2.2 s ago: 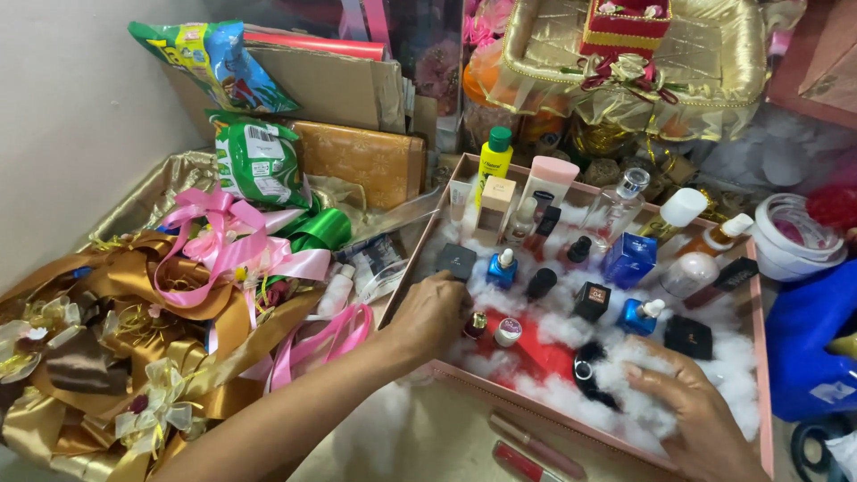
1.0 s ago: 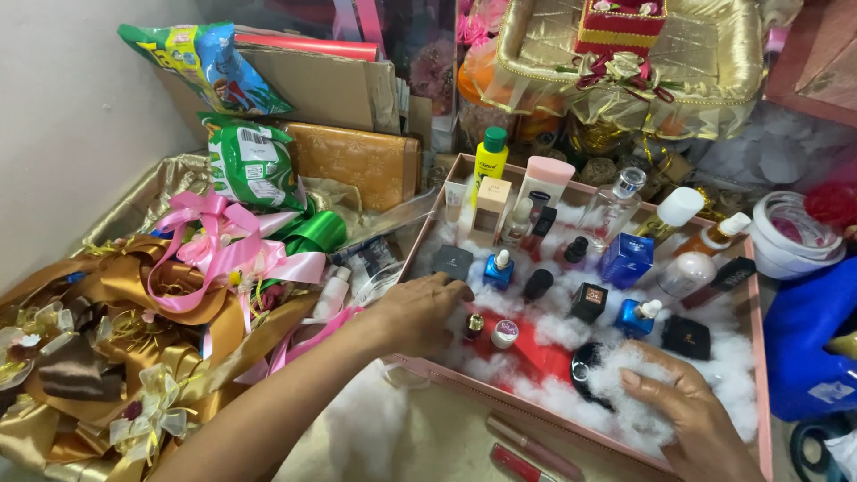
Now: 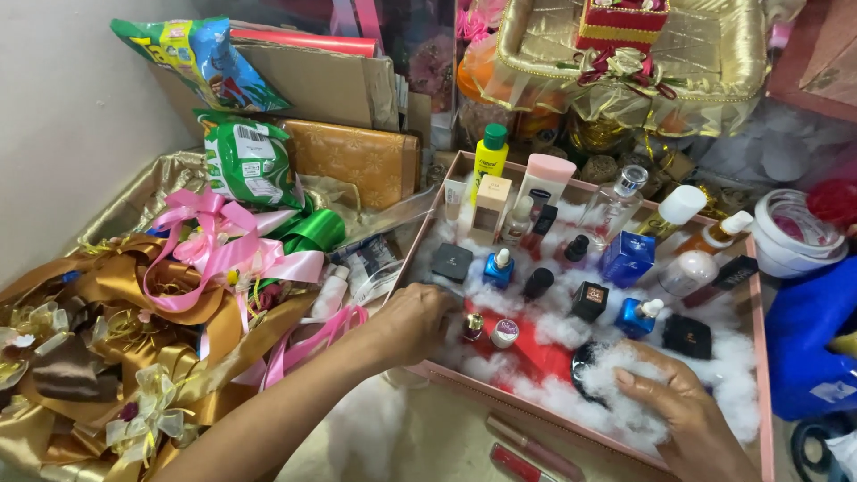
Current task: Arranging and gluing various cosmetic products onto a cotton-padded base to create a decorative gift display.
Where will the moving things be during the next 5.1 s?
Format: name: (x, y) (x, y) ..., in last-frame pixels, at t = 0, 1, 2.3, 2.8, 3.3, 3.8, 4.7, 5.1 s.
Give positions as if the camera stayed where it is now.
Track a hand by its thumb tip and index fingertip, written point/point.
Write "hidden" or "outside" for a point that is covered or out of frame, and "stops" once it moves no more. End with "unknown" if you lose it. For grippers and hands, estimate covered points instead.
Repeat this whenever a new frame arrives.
white cotton wad: (625, 382) (616, 382) (609, 385) (604, 386) (596, 392) stops
left hand: (437, 323)/(435, 333) (444, 322)/(449, 335) (444, 327)/(439, 306) (442, 325)/(440, 330) (446, 312)/(449, 314) (463, 321)/(465, 305) (443, 322)/(451, 327) (449, 316)/(460, 316)
right hand: (617, 371)/(615, 348) (609, 367)/(611, 347) (599, 373)/(599, 345) (595, 378)/(594, 352) (584, 379)/(578, 350) (577, 379)/(561, 360) (580, 378)/(565, 358) (577, 379)/(567, 353)

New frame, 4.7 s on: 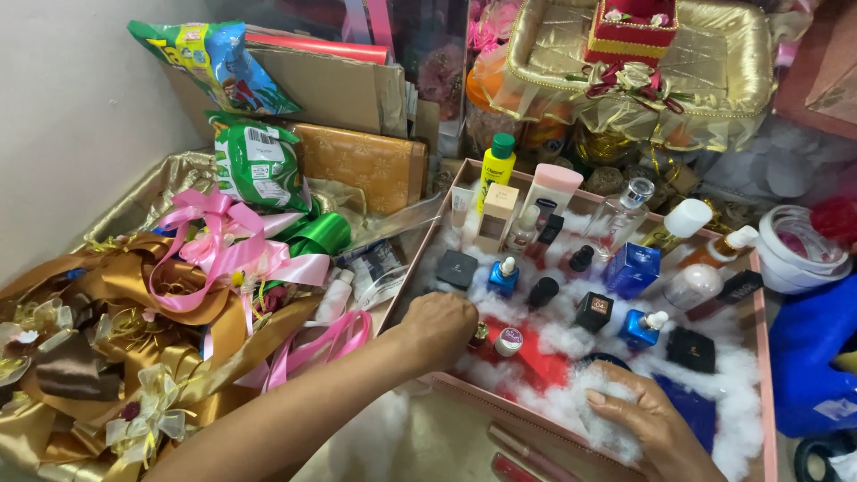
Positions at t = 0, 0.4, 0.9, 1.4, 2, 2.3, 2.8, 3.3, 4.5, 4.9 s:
left hand: (447, 329)/(455, 335) (454, 324)/(464, 324) (458, 322)/(464, 317) (456, 318)/(453, 326) (463, 334)/(464, 325) (456, 336)/(485, 311) (479, 336)/(492, 332) (471, 352)/(467, 333) (485, 416)/(472, 380) (507, 436)/(477, 392)
right hand: (585, 389)/(570, 368) (582, 390)/(572, 363) (580, 394)/(568, 375) (578, 393)/(565, 379) (570, 400)/(549, 379) (572, 400)/(552, 380) (567, 401)/(544, 383) (570, 398)/(548, 379) (568, 398)/(551, 381) (566, 398)/(542, 375)

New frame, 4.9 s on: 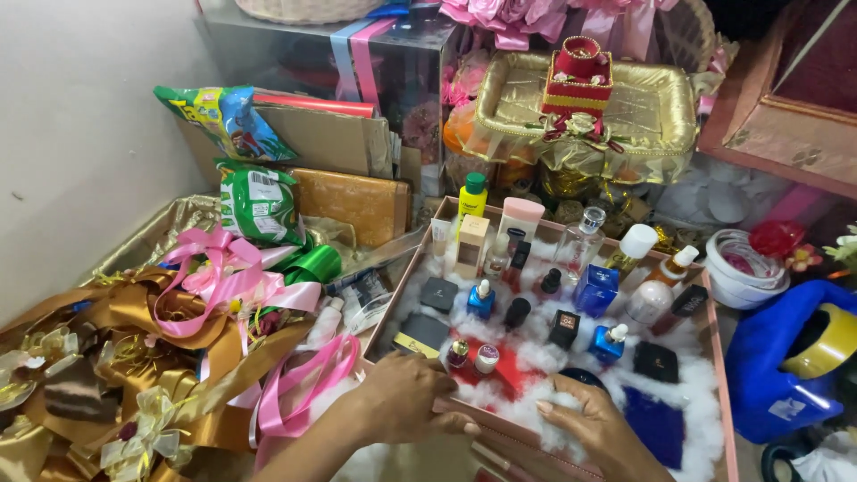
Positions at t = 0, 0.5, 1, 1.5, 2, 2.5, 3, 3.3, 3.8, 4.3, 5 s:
white cotton wad: (554, 408) (550, 413) (552, 407) (552, 404) (549, 407) (550, 405) (554, 398) (548, 398) (546, 436) outside outside
left hand: (478, 433)/(454, 400) (435, 328)/(419, 326) (448, 324)/(425, 312) (454, 320)/(460, 304) (462, 328)/(475, 322) (458, 326)/(470, 320) (513, 379)/(528, 358) (515, 385)/(532, 380) (468, 338)/(469, 331) (459, 341)/(480, 330) (475, 360)/(473, 353)
right hand: (533, 400)/(513, 382) (533, 400)/(522, 376) (536, 399)/(540, 370) (537, 395)/(541, 366) (536, 397)/(545, 365) (537, 397)/(545, 364) (543, 390)/(525, 367) (531, 400)/(525, 383) (521, 434)/(517, 439) outside outside

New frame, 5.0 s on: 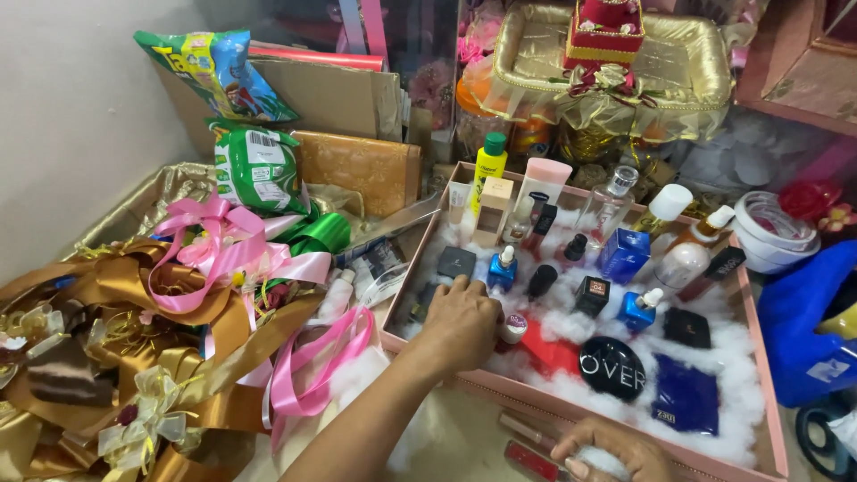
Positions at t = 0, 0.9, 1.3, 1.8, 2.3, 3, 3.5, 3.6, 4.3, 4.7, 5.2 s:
white cotton wad: (597, 465) (589, 456) (587, 455) (605, 444) (736, 432) outside stops
mauve lip gloss tube with rose-gold cap: (528, 431) (528, 431) (528, 431) (528, 431) (528, 431) (528, 431) (528, 431) (528, 431) (529, 442) (542, 451) (613, 392)
red lip gloss tube with silver cap: (537, 462) (537, 462) (537, 462) (537, 462) (537, 462) (537, 462) (537, 462) (537, 462) outside (500, 455) (496, 446)
left hand: (503, 331)/(499, 325) (488, 344)/(496, 304) (491, 341)/(494, 307) (493, 347)/(496, 303) (507, 289)/(505, 257) (557, 364)/(556, 373) (543, 371)/(561, 374) (535, 395)/(548, 397) outside/(486, 471) (488, 479)/(484, 478) (492, 464)/(491, 464)
right hand: (568, 458)/(558, 459) (555, 452)/(552, 456) (558, 454)/(552, 455) (581, 446)/(560, 421) (707, 403)/(690, 389) outside/(627, 450) outside/(647, 472) outside/(583, 465) outside/(541, 440) (566, 474)/(539, 438) (638, 398)/(603, 367)

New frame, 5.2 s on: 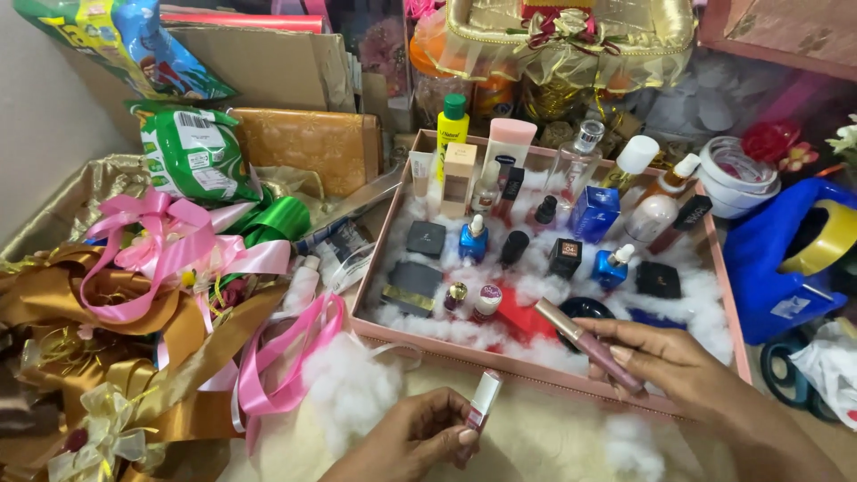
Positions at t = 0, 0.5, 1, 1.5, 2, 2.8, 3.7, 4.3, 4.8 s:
mauve lip gloss tube with rose-gold cap: (589, 345) (563, 325) (568, 416) (576, 379) (532, 303) (509, 301) (505, 292) (550, 282) (640, 295)
red lip gloss tube with silver cap: (478, 412) (470, 412) (465, 400) (485, 413) (495, 411) (496, 407) (497, 404) (506, 403) (512, 409)
left hand: (474, 431)/(473, 431) (466, 430)/(467, 428) (462, 418)/(463, 416) (473, 437)/(461, 429) (481, 427)/(470, 420) (484, 426)/(472, 414) (486, 425)/(473, 411) (499, 413)/(482, 378) (620, 255)/(604, 255)
right hand: (614, 349)/(579, 323) (582, 334)/(552, 312) (596, 425)/(566, 401) (614, 395)/(591, 367) (555, 320)/(549, 313) (523, 327)/(520, 308) (522, 323)/(502, 320) (562, 308)/(560, 295) (680, 290)/(636, 263)

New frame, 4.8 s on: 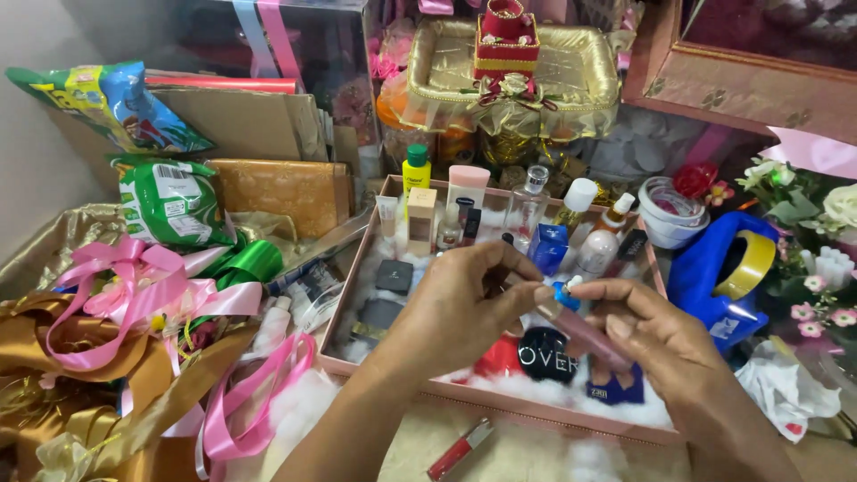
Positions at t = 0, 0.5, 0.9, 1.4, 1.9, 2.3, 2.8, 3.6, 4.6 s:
mauve lip gloss tube with rose-gold cap: (576, 325) (572, 311) (572, 298) (564, 278) (564, 279) (564, 279) (580, 284) (573, 292) (576, 296)
left hand: (549, 290)/(538, 290) (539, 270)/(525, 277) (539, 268)/(531, 254) (565, 279)/(568, 257) (564, 277)/(570, 251) (567, 273)/(567, 271) (562, 270)/(570, 273) (571, 289)/(581, 266) (574, 289)/(583, 260)
right hand: (607, 319)/(573, 296) (605, 323)/(593, 345) (605, 326)/(597, 339) (593, 324)/(609, 313) (584, 326)/(609, 300) (600, 308)/(587, 341) (610, 296)/(600, 344) (767, 281)/(740, 279) (766, 290)/(753, 310)

